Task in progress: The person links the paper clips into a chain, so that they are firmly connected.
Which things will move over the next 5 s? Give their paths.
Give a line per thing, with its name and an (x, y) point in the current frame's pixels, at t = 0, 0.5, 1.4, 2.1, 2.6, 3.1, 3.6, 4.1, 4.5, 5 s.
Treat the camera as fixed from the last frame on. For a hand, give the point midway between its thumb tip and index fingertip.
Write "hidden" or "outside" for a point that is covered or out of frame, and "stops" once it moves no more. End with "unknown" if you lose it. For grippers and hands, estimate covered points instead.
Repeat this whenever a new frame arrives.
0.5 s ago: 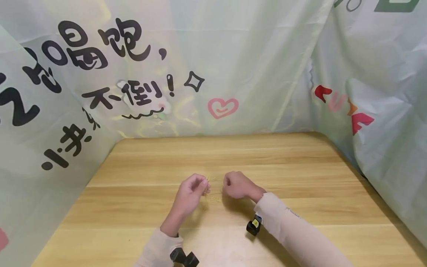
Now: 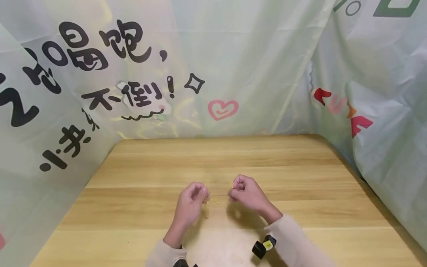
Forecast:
yellow paper clip chain: (206, 203) (210, 203) (199, 215) (203, 208) (202, 214) (203, 214) (211, 213) (215, 219) (209, 219) (204, 219)
yellow paper clip: (232, 188) (239, 194) (242, 197) (231, 198) (222, 203) (218, 207) (223, 206) hidden hidden hidden
left hand: (211, 191) (213, 197) (203, 207) (208, 208) (215, 211) (215, 213) (217, 215) (219, 214) (215, 210) (204, 204)
right hand: (235, 193) (239, 197) (241, 200) (232, 199) (225, 203) (221, 210) (231, 204) (225, 206) (218, 202) (220, 196)

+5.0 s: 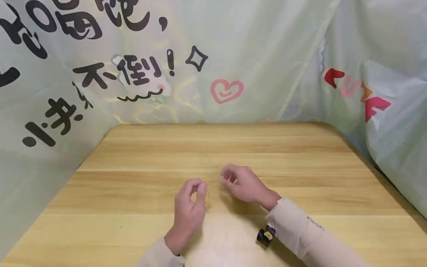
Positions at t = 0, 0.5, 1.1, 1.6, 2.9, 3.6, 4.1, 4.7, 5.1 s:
yellow paper clip: hidden hidden (223, 181) (220, 174) (213, 174) (209, 179) stops
left hand: (208, 186) (203, 185) (200, 184) (199, 184) (204, 186) stops
right hand: (224, 180) (224, 190) (227, 185) (223, 178) (216, 173) (210, 175) (210, 178) (211, 175) (213, 176)

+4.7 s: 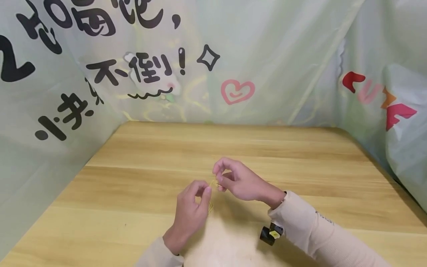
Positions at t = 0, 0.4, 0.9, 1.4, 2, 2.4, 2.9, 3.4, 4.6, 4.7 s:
yellow paper clip: hidden hidden hidden hidden hidden hidden (225, 175) (226, 170) (217, 181) (217, 182)
right hand: (219, 178) (221, 180) (221, 170) (214, 176) (227, 163) (229, 173) (229, 178) (226, 173) (220, 185) (220, 185)

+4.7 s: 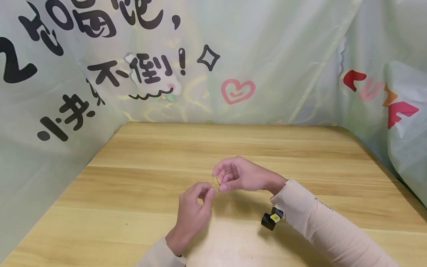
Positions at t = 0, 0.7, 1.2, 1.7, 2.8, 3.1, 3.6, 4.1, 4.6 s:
yellow paper clip chain: (212, 205) (213, 205) (213, 203) (213, 195) (215, 207) stops
yellow paper clip: hidden hidden hidden hidden hidden (218, 161) (228, 169) (239, 177) (240, 181)
right hand: (221, 185) (224, 177) (220, 177) (215, 179) (226, 162) (223, 168) (238, 179) (246, 180) (247, 183)

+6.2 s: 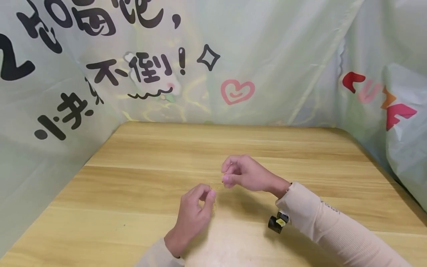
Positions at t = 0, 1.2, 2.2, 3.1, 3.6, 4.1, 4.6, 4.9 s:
yellow paper clip: (223, 180) (217, 188) hidden hidden hidden hidden hidden hidden
yellow paper clip: (219, 186) (219, 186) (219, 186) (219, 186) (219, 187) (220, 178) (222, 173) (226, 165)
right hand: (226, 179) (220, 187) (218, 180) (222, 187) (229, 190) (225, 178) (225, 174) (226, 171)

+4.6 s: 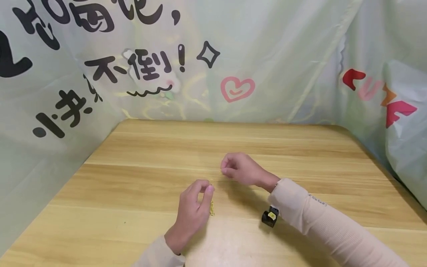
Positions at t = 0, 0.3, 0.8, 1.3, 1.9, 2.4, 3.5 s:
yellow paper clip: (222, 171) (227, 163) (223, 169) (216, 173) (217, 175) (216, 178) (215, 182)
right hand: (225, 172) (226, 169) (224, 173) (218, 174) (218, 178) (216, 180) (216, 186)

